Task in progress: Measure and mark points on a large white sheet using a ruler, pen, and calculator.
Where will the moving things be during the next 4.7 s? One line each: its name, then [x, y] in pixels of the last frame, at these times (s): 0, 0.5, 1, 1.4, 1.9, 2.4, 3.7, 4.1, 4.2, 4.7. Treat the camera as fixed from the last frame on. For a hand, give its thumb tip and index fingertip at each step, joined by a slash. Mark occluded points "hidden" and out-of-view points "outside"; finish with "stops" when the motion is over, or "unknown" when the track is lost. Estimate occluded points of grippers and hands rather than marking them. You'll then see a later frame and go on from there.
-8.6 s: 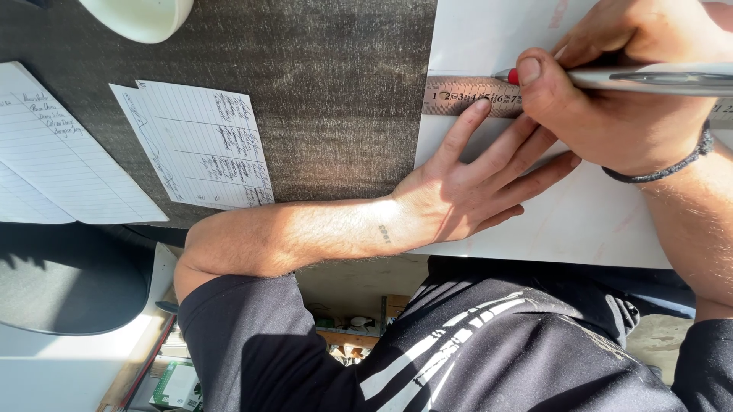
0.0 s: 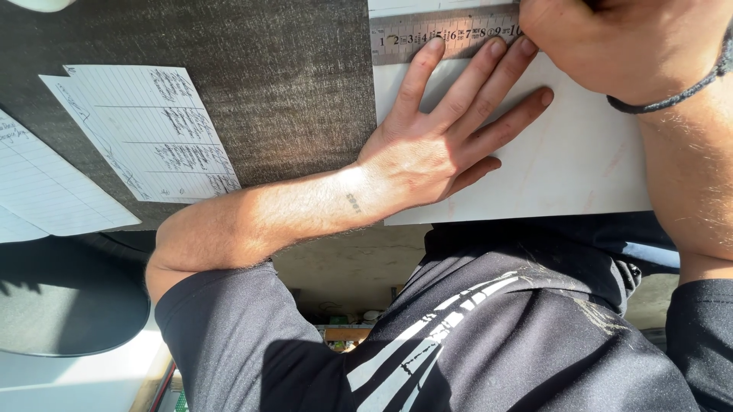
left hand: [492, 153]/[547, 91] [489, 158]/[543, 92] [498, 155]/[556, 88] [488, 151]/[521, 84] [484, 149]/[529, 78] [485, 147]/[527, 75] [513, 136]/[517, 47] [529, 128]/outside [526, 124]/outside [547, 122]/[567, 19]

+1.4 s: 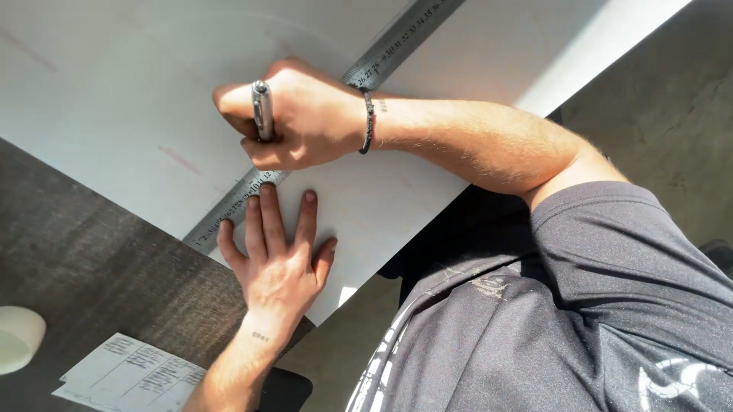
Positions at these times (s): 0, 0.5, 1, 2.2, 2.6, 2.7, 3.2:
silver pen with red tip: [262, 110] [288, 99] [281, 93] hidden hidden [265, 61] [254, 101]
left hand: [331, 235]/[307, 193] [328, 234]/[304, 190] [329, 232]/[301, 189] [315, 229]/[273, 188] [324, 216]/[252, 170] [326, 212]/[254, 166] [338, 202]/[279, 164]
right hand: [255, 145]/[261, 132] [254, 134]/[257, 122] [246, 130]/[253, 119] unknown

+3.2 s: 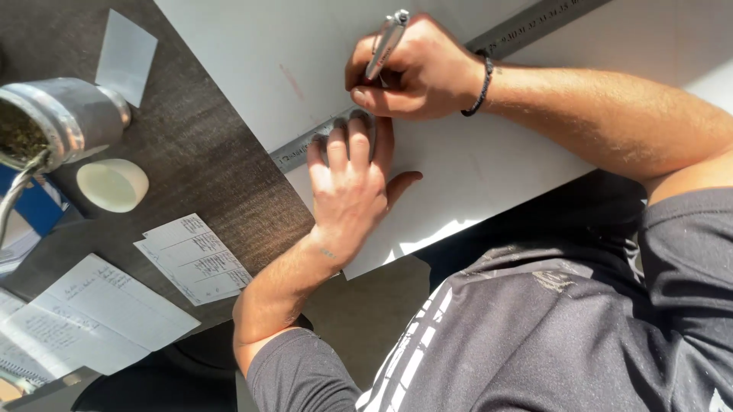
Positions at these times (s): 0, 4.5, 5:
silver pen with red tip: [385, 46] hidden [429, 47]
left hand: [417, 169]/[379, 116] [437, 170]/[427, 115] [436, 173]/[427, 118]
right hand: [359, 97]/[363, 91] [416, 47]/[431, 47] [397, 70]/[411, 61]

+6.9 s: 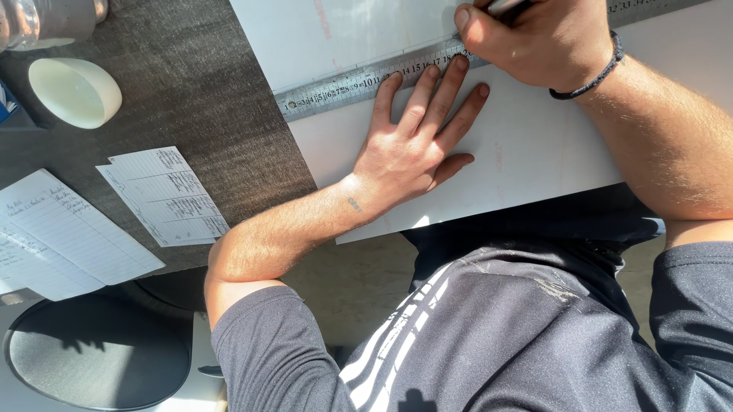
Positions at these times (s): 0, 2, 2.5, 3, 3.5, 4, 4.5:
silver pen with red tip: [502, 6] hidden hidden hidden outside outside outside
left hand: [472, 150]/[483, 89] [510, 142]/[486, 72] [514, 142]/[484, 74] [514, 130]/[486, 70] [513, 129]/[484, 73] [514, 129]/[488, 78] [506, 125]/[489, 76]

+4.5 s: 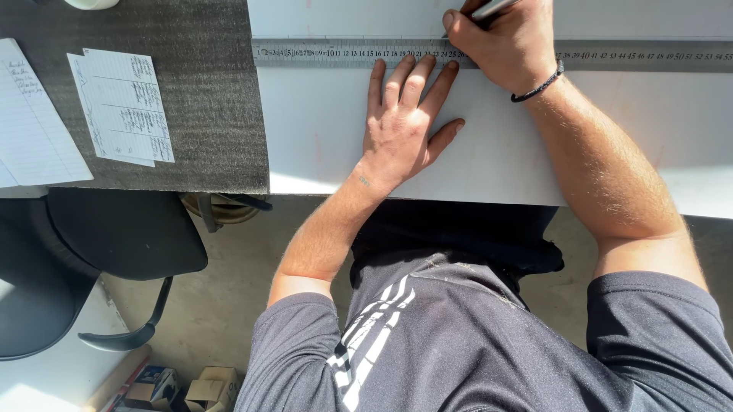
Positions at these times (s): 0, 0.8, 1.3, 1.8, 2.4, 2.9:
silver pen with red tip: [488, 10] [488, 12] [488, 13] [532, 9] [585, 11] outside
right hand: [453, 19]/[461, 21] [453, 19]/[461, 24] [455, 19]/[462, 24] [491, 20]/[504, 15] outside outside

